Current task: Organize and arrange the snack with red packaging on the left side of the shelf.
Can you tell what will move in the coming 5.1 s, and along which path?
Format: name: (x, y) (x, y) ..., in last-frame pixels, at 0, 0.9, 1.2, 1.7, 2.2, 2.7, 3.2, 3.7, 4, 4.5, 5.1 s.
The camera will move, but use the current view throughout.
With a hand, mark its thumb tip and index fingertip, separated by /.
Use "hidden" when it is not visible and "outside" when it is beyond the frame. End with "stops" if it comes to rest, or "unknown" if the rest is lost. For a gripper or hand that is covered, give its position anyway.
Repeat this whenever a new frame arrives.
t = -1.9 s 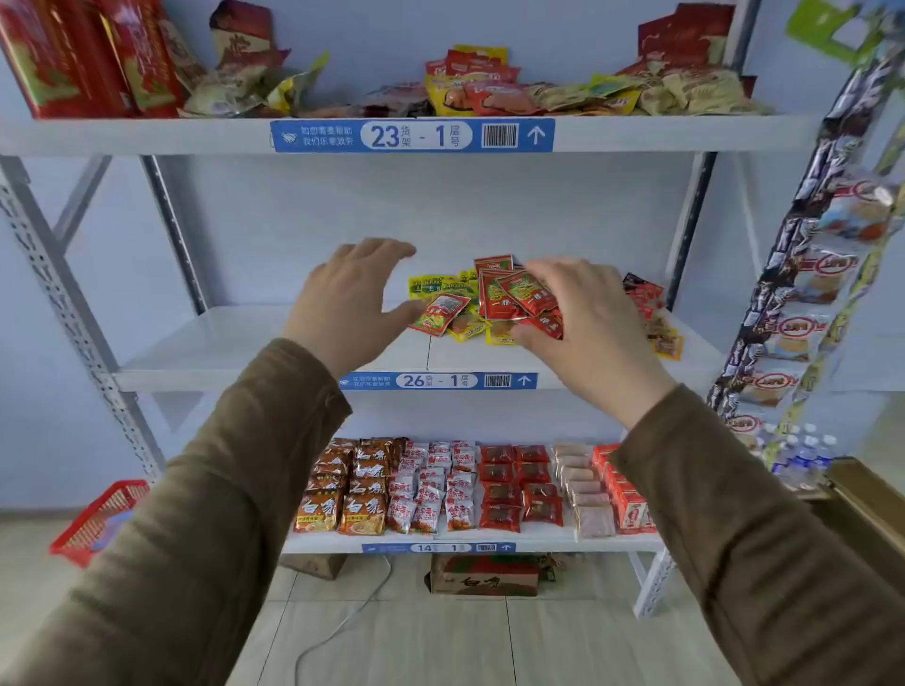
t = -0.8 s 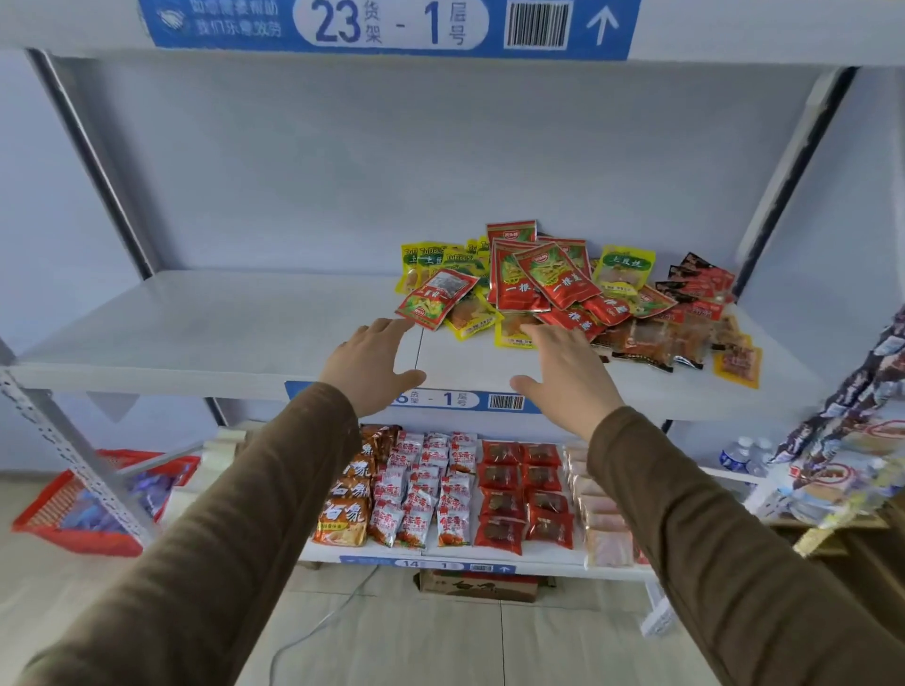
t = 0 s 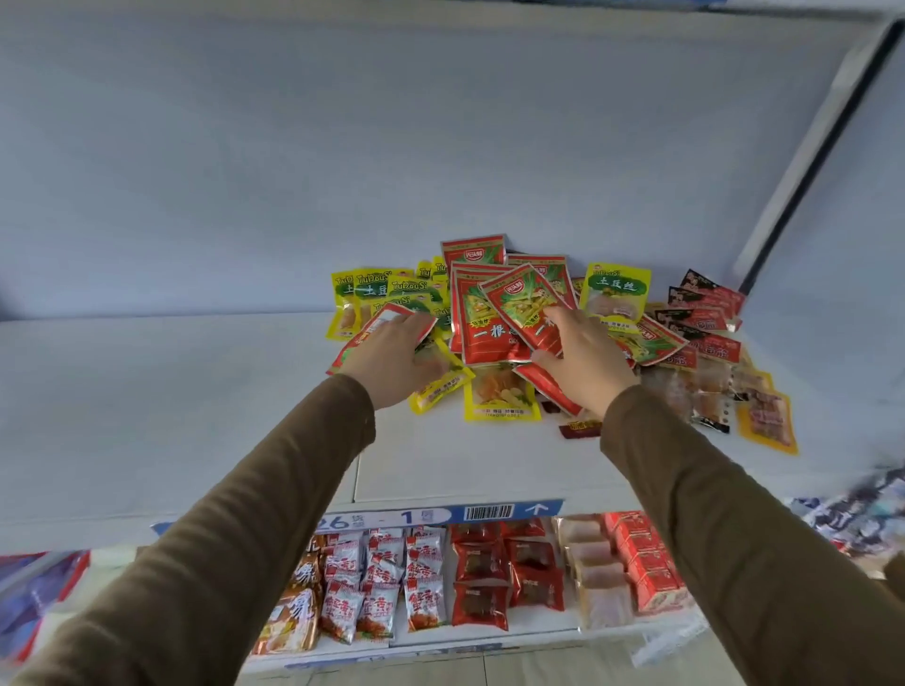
stack of red snack packets: (498, 314) (501, 318) (495, 323) (493, 318) (469, 294) (426, 307) (418, 300) (396, 303) (384, 307) (403, 307) (403, 295)
red snack packet: (549, 273) (549, 273) (549, 273) (549, 273) (549, 273) (542, 286) (545, 272) (465, 292) (463, 291) (451, 259) (410, 292)
red snack packet: (475, 253) (475, 253) (475, 253) (475, 253) (475, 253) (475, 253) (475, 253) (474, 305) (471, 298) (452, 256) (408, 269)
left hand: (444, 360)/(432, 318) (495, 300)/(459, 291) (487, 293)/(452, 292) (485, 286)/(476, 278) (480, 272)/(470, 286) (442, 309)/(428, 307) (433, 302)/(419, 300) (412, 307)/(402, 304) (402, 311)/(390, 309) (419, 287)/(420, 300) (434, 294)/(412, 294)
right hand: (534, 350)/(549, 309) (519, 312)/(549, 263) (509, 310)/(539, 267) (498, 294)/(537, 254) (484, 277)/(480, 270) (526, 262)/(558, 252) (539, 278)/(575, 226) (463, 299)/(503, 259) (461, 300)/(488, 240) (452, 265)/(454, 248) (441, 264)/(430, 260)

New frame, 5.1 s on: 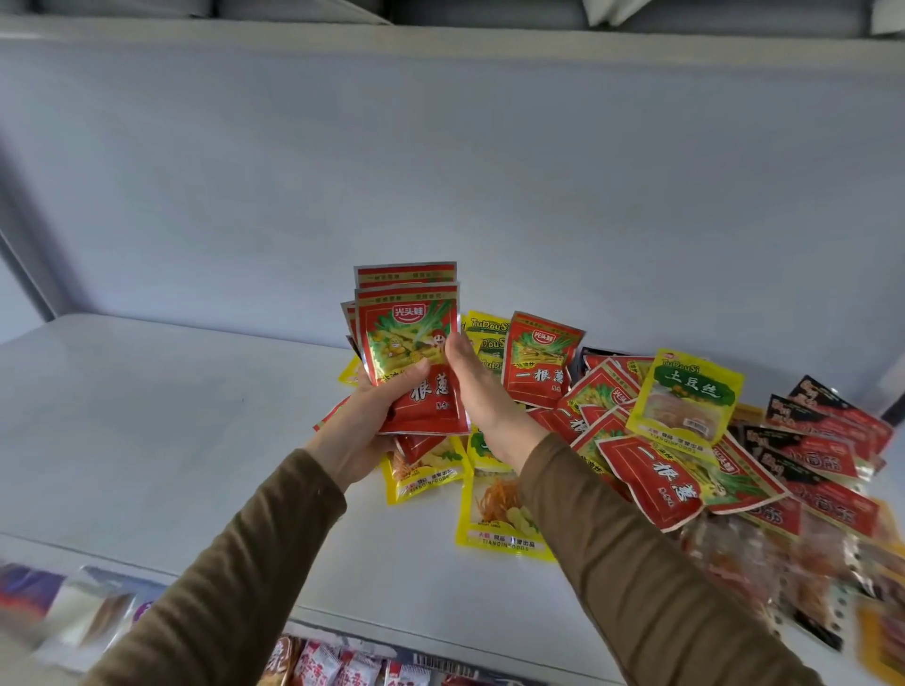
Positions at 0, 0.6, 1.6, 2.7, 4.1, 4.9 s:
stack of red snack packets: (407, 356) (291, 355) (314, 378) (260, 372) (124, 346) (113, 372)
red snack packet: (412, 356) (222, 353) (192, 362) hidden hidden hidden
red snack packet: (331, 417) (366, 415) (345, 311) (173, 369) outside outside
left hand: (433, 366)/(420, 356) (275, 365)/(284, 358) (263, 378)/(278, 382) (183, 372)/(205, 373) (18, 295)/(30, 293) (1, 309)/outside
right hand: (447, 332)/(448, 320) (390, 386)/(447, 356) (434, 307)/(433, 296) (178, 372)/(275, 317) (20, 301)/(55, 291) (7, 321)/(67, 315)

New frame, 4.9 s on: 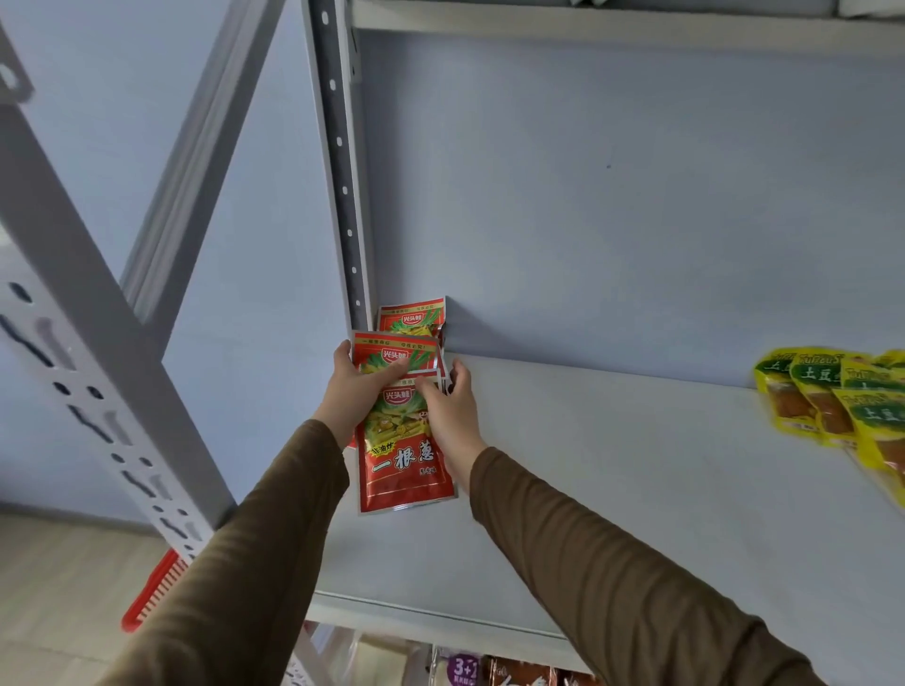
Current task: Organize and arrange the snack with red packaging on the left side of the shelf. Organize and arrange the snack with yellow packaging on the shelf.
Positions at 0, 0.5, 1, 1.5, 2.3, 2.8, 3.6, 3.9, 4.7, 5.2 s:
stack of red snack packets: (404, 410) (397, 416) (411, 421) (535, 353) stops
stack of yellow snack packets: (880, 431) (880, 431) (880, 431) (880, 431) (880, 431) (878, 466) (826, 438) (828, 434) (808, 409) (826, 410)
left hand: (405, 359)/(357, 344) (400, 361)/(346, 348) (429, 362)/(409, 326) (629, 427)/(616, 375) outside/(888, 427) outside/(865, 402) outside/(880, 417) outside/(830, 383) outside/(884, 395) outside
right hand: (418, 373)/(448, 360) (419, 383)/(439, 367) (464, 378)/(487, 345) (679, 436)/(688, 390) outside outside outside outside outside outside

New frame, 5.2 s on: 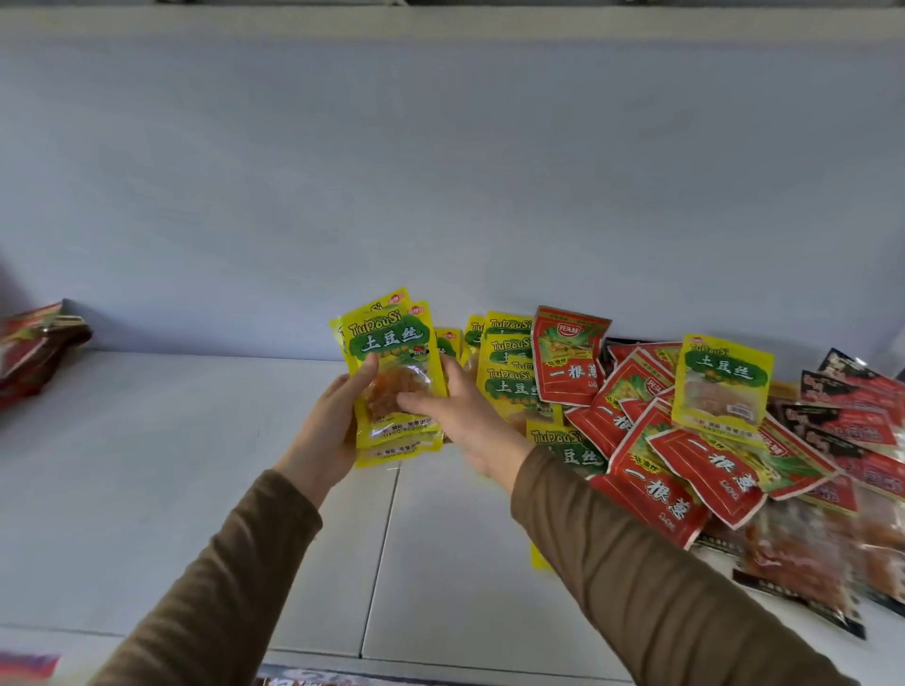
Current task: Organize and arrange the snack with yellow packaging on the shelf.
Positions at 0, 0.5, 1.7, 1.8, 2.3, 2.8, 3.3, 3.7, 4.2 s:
stack of yellow snack packets: (392, 376) (308, 381) (240, 390) (230, 393) (210, 399) (330, 383) (404, 401) (396, 401) (391, 402)
pair of yellow snack packets: (451, 347) (409, 367) (340, 397) (337, 401) (331, 392) (362, 377) (393, 399) stops
left hand: (382, 365)/(406, 371) (314, 387)/(319, 378) (251, 396)/(250, 388) (242, 399)/(241, 391) (222, 406)/(220, 398) (302, 358)/(355, 363) (419, 410)/(428, 396) (411, 405)/(418, 391) (408, 408)/(408, 391)
right hand: (395, 400)/(416, 360) (437, 368)/(459, 340) (337, 383)/(374, 345) (334, 383)/(368, 340) (351, 356)/(362, 366) (384, 323)/(387, 321) (420, 345)/(432, 350) (484, 400)/(509, 355) (471, 411)/(511, 375)

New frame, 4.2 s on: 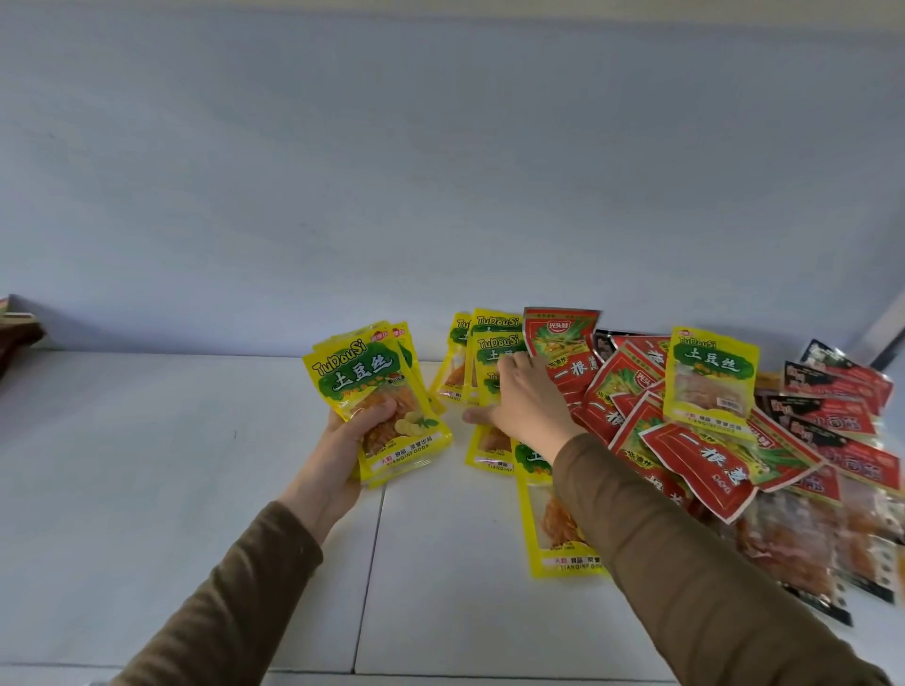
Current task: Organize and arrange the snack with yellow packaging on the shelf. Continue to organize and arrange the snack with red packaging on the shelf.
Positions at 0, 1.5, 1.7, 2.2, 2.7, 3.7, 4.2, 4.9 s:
stack of yellow snack packets: (379, 402) (354, 397) (322, 394) (156, 401) (128, 389) (118, 415) (84, 368) (84, 368)
left hand: (398, 408)/(396, 390) (378, 408)/(383, 387) (329, 416)/(344, 398) (56, 429)/(50, 403) (1, 392)/outside outside (168, 426)/(174, 370) (450, 463)/(447, 401)
right hand: (461, 409)/(501, 370) (380, 377)/(396, 316) (331, 385)/(372, 360) (61, 408)/(114, 387) (3, 374)/(56, 366) (25, 400)/(88, 364) (175, 423)/(199, 382) (479, 448)/(486, 408)

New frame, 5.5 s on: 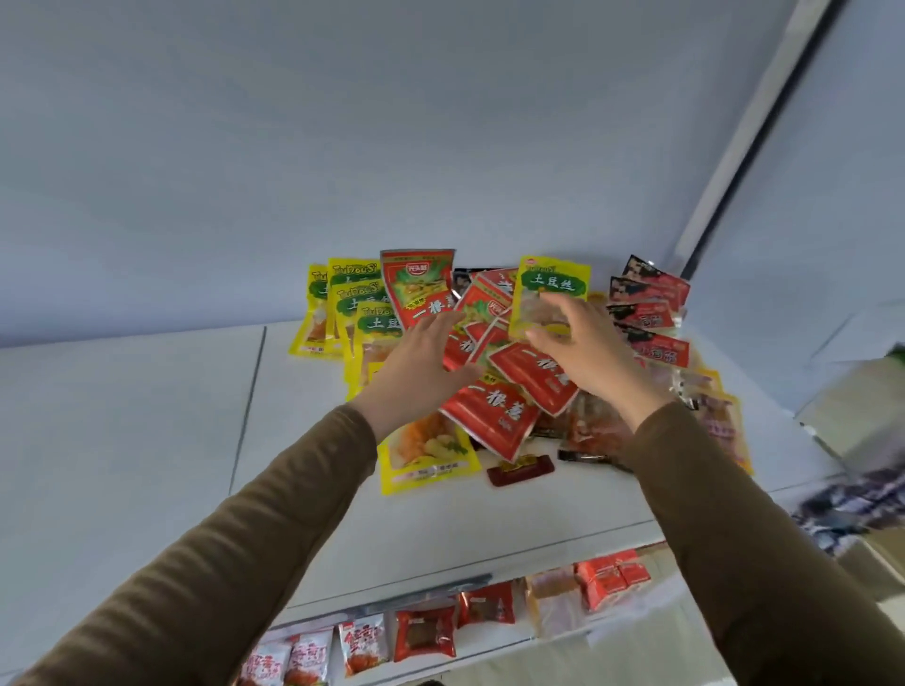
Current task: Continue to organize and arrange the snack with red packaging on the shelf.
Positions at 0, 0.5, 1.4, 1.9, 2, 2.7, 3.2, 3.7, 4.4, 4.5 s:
yellow snack packet: (550, 294) (543, 299) (348, 351) (358, 362) stops
stack of red snack packets: (498, 375) (498, 375) (498, 375) (505, 392) (506, 390) (499, 357) (470, 328) (481, 302) (493, 283) (492, 280)
red snack packet: (586, 309) (586, 309) (586, 309) (586, 309) (586, 309) (571, 268) (607, 213) (501, 317) (527, 302) (531, 293)
left hand: (482, 361)/(460, 307) (540, 320)/(500, 287) (368, 353)/(331, 319) (505, 365)/(446, 307) (518, 363)/(447, 303) (505, 350)/(464, 305) (480, 316)/(442, 285) (454, 269)/(444, 277) (506, 328)/(489, 277) (495, 320)/(483, 283)
right hand: (526, 328)/(540, 294) (550, 340)/(551, 306) (527, 387)/(533, 302) (531, 415)/(541, 340) (526, 409)/(542, 335) (534, 331)/(575, 271) (630, 212)/(620, 215) (502, 288)/(494, 285) (521, 276)/(504, 272) (526, 272)/(507, 273)

